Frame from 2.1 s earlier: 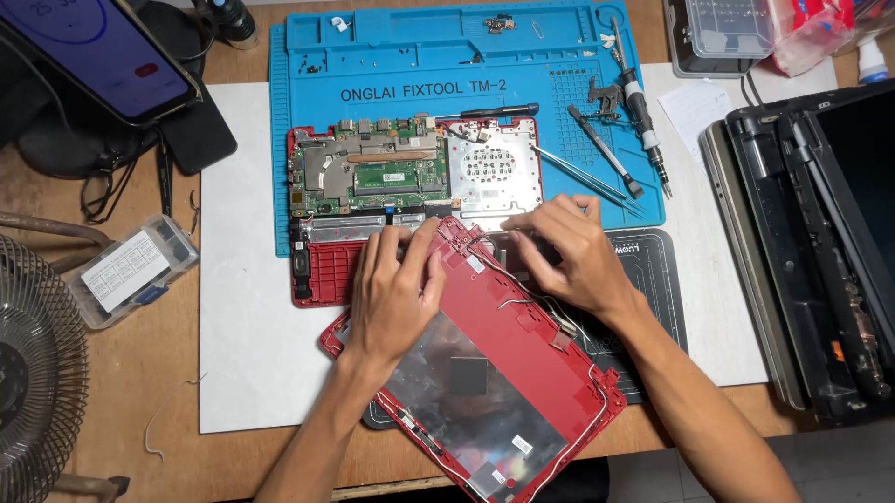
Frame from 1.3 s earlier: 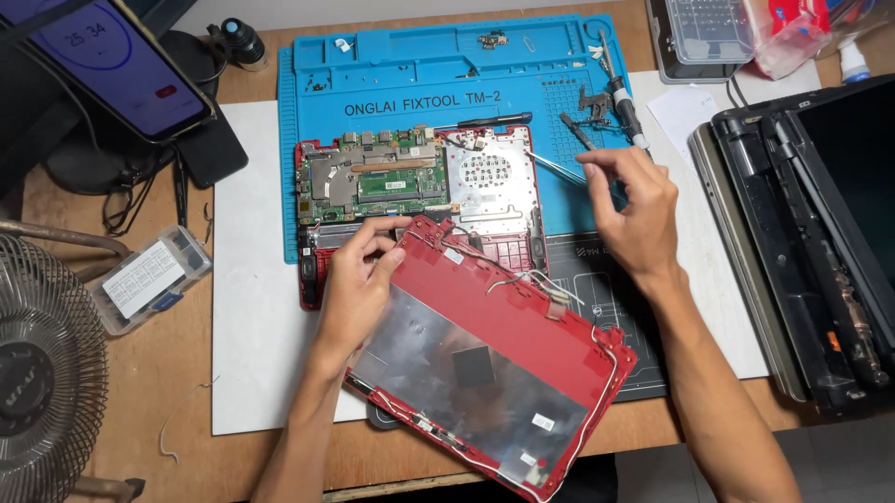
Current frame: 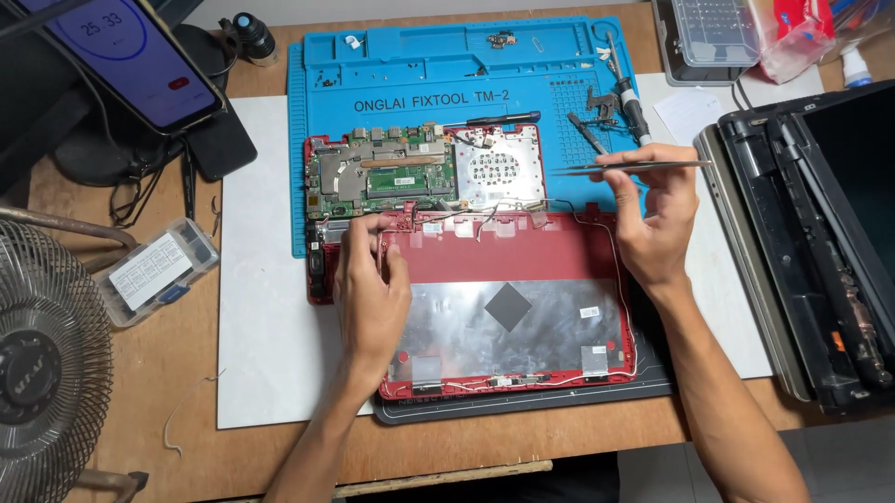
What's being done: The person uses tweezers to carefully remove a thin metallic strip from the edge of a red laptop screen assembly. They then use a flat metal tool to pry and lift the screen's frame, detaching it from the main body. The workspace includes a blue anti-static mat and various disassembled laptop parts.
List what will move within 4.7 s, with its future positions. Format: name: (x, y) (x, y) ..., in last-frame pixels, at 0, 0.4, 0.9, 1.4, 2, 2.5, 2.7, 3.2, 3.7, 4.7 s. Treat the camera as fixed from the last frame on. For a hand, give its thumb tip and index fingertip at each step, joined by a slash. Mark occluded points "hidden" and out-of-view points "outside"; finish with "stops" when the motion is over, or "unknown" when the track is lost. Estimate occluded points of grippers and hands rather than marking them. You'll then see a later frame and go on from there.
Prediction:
metal tweezers: (629, 166) (512, 227) (510, 227) (502, 230) (505, 237) (503, 238) (503, 237) (499, 247) (504, 234) (502, 224)
left hand: (388, 247)/(389, 221) (389, 247)/(388, 227) (400, 254)/(411, 243) (406, 250)/(419, 239) (395, 245)/(414, 237) (405, 251)/(422, 240) (407, 251)/(424, 241) stops
right hand: (610, 167)/(628, 162) (506, 233)/(517, 219) (498, 233)/(513, 221) (493, 233)/(508, 224) (494, 234)/(506, 232) (491, 237)/(502, 234) (493, 234)/(502, 231) (494, 240)/(493, 244) (497, 234)/(507, 233) (492, 225)/(501, 220)

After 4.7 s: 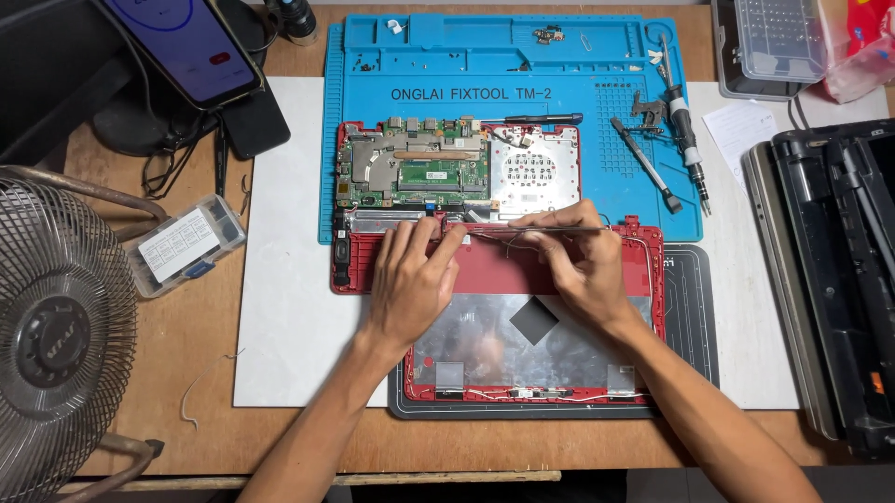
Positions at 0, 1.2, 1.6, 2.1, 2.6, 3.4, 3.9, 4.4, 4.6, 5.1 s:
metal tweezers: (538, 231) (551, 233) (548, 241) (552, 241) (562, 235) (578, 242) (553, 215) (535, 228) (532, 235) (536, 245)
left hand: (444, 249)/(459, 235) (464, 244)/(465, 235) (463, 252)/(474, 243) (463, 249)/(476, 239) (461, 253)/(477, 239) (460, 254)/(478, 238) (466, 256)/(483, 235) (475, 261)/(493, 234) stops
right hand: (528, 230)/(538, 226) (551, 231)/(562, 224) (543, 242)/(555, 235) (551, 238)/(558, 234) (555, 232)/(565, 228) (566, 240)/(577, 238) (566, 223)/(561, 210) (550, 238)/(540, 218) (552, 240)/(540, 225) (549, 246)/(536, 235)

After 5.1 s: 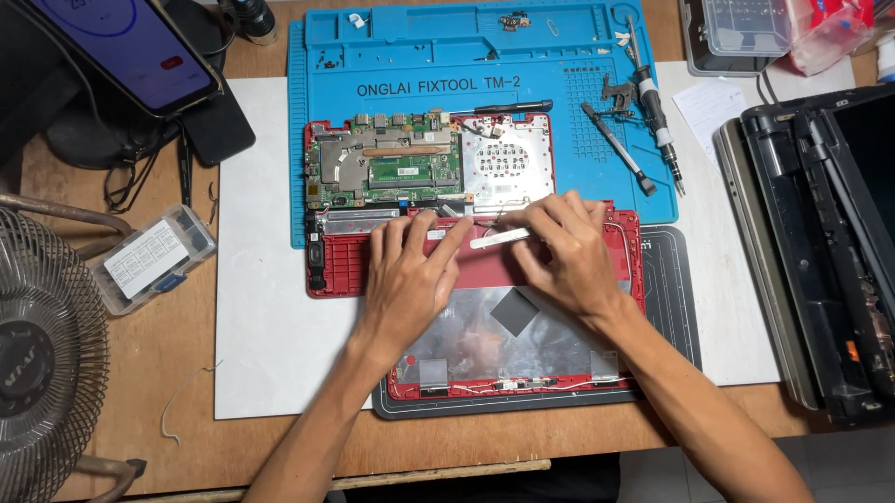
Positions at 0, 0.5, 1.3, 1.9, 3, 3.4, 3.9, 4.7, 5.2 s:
metal tweezers: (509, 236) (502, 251) (553, 219) (540, 203) (596, 182) (596, 194) (539, 229) (520, 229) (520, 224)
left hand: (449, 253)/(465, 226) (452, 252)/(462, 225) (452, 251)/(460, 226) (453, 253)/(464, 219) (450, 259)/(461, 238) (455, 266)/(470, 247) (460, 269)/(475, 247) stops
right hand: (522, 236)/(508, 226) (508, 251)/(499, 240) (544, 200)/(545, 194) (559, 203)/(553, 196) (581, 179)/(558, 173) (563, 195)/(557, 188) (547, 227)/(542, 223) (528, 235)/(530, 224) (528, 229)/(529, 217)

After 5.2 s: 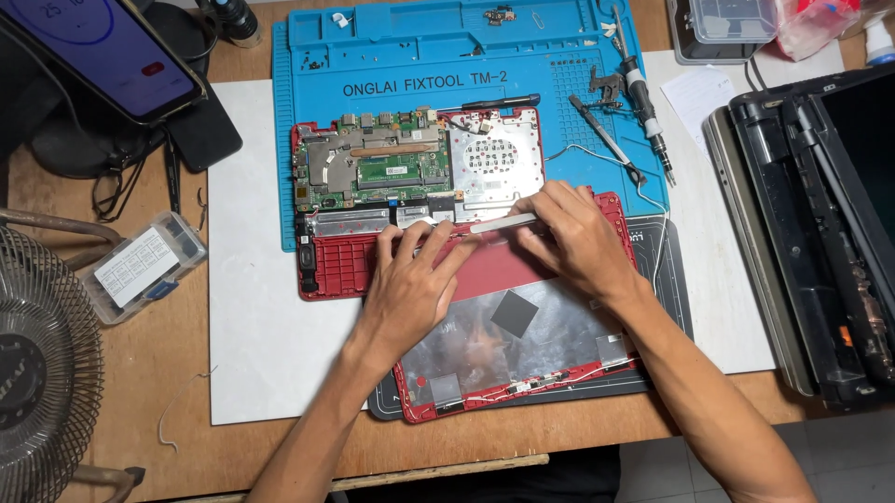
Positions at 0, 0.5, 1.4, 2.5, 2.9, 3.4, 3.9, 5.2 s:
metal tweezers: (512, 221) (509, 221) (585, 218) (569, 205) (565, 204) (565, 204) (563, 205) (558, 213)
left hand: (449, 268)/(473, 242) (452, 270)/(476, 247) (452, 273)/(482, 239) (452, 275)/(477, 236) (454, 275)/(485, 233) (472, 258)/(475, 241) (491, 240)/(485, 240) (481, 246)/(480, 238)
right hand: (520, 225)/(520, 213) (518, 226)/(518, 214) (575, 202)/(559, 180) (533, 211)/(537, 211) (535, 211)/(537, 212) (533, 210)/(537, 211) (533, 211)/(535, 211) (536, 218)/(537, 214)

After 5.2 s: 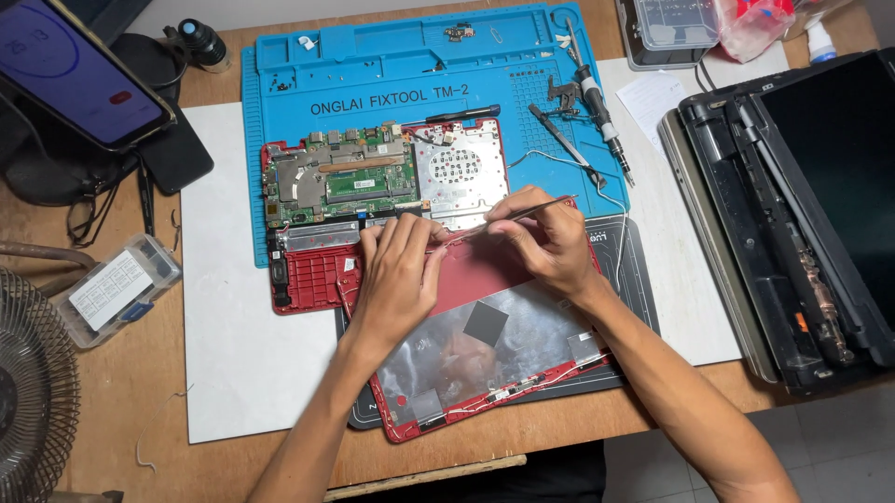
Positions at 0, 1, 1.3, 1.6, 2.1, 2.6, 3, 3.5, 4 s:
metal tweezers: (513, 217) (507, 218) (505, 219) (534, 205) (499, 235) (502, 244) (496, 242) (502, 236) (589, 145)
left hand: (445, 252)/(443, 244) (443, 249)/(443, 248) (443, 248)/(443, 248) (438, 251)/(447, 247) (440, 251)/(467, 241) (441, 252)/(466, 240) (445, 253)/(472, 244) (451, 255)/(476, 244) (462, 255)/(481, 237)
right hand: (492, 223)/(493, 218) (482, 225)/(486, 223) (480, 223)/(484, 224) (503, 207)/(507, 207) (501, 228)/(492, 221) (505, 244)/(507, 239) (500, 244)/(499, 231) (511, 232)/(510, 221) (578, 149)/(573, 149)

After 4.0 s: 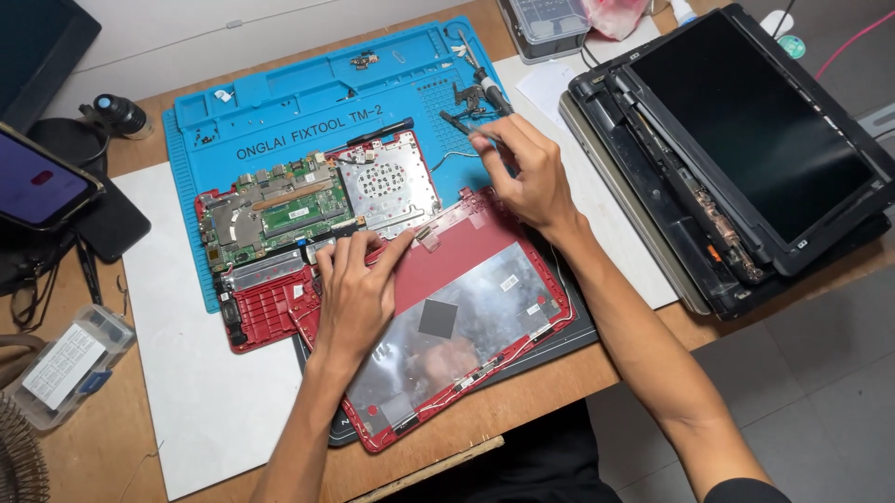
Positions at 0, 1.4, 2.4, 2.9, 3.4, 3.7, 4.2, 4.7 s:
red laptop lid: (432, 313) (449, 299) (449, 299) (430, 311) (429, 312) (429, 313) (430, 318) (428, 310)
metal tweezers: (482, 136) (806, 192) (582, 140) (556, 134) (503, 152) (519, 169) (563, 211) (537, 151)
black laptop screen panel with bezel: (748, 133) (730, 119) (735, 129) stops
left hand: (395, 259)/(410, 238) (651, 87)/(654, 59) (490, 169)/(499, 150) (472, 199)/(480, 182) (408, 244)/(399, 233) (420, 243)/(412, 228) (415, 241)/(404, 247) (373, 245)/(381, 245)
right hand: (474, 140)/(470, 142) (792, 197)/(805, 188) (557, 156)/(550, 134) (562, 128)/(561, 122) (507, 167)/(502, 172) (515, 187)/(517, 185) (550, 234)/(570, 233) (526, 174)/(533, 169)

